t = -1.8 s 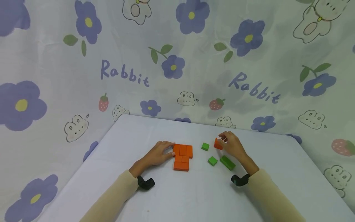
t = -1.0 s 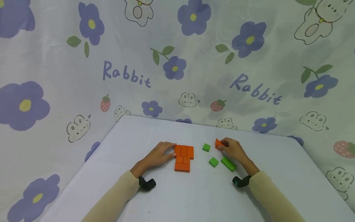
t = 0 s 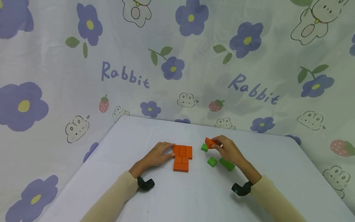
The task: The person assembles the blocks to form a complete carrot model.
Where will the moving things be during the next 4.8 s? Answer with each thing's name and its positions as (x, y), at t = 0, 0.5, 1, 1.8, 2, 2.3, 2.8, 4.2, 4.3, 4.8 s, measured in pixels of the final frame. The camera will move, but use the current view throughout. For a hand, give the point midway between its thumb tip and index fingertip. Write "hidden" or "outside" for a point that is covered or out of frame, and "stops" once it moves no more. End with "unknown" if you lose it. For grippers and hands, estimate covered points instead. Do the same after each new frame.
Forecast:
orange triangular block: (210, 143) (200, 150) (188, 160) (180, 170) stops
right hand: (209, 145) (198, 152) (187, 163) (179, 172) (179, 173) (178, 174) (178, 175) (229, 168) stops

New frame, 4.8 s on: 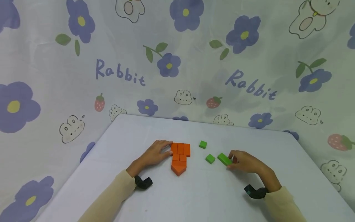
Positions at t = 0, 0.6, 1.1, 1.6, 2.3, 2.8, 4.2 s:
long green block: (225, 160) (224, 159) (219, 141) (195, 134) (182, 137) (181, 139) (181, 141)
right hand: (226, 166) (226, 164) (220, 144) (194, 138) (180, 139) (179, 140) (180, 143)

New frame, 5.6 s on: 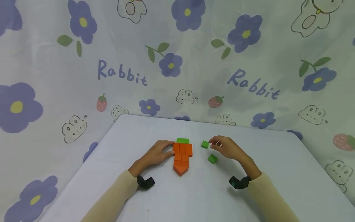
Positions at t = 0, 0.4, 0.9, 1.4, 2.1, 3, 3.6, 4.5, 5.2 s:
small green square block: (212, 158) (213, 159) (213, 159) (213, 160) (207, 141) (192, 136) stops
right hand: (208, 147) (212, 159) (211, 161) (212, 161) (205, 143) (190, 139) stops

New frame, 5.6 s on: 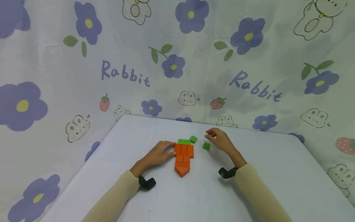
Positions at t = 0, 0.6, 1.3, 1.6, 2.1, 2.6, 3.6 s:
small green square block: (206, 146) (206, 146) (207, 144) (202, 139) (184, 132) (180, 136) (177, 137)
right hand: (203, 136) (206, 147) (206, 146) (200, 141) (182, 133) (178, 135) (175, 137)

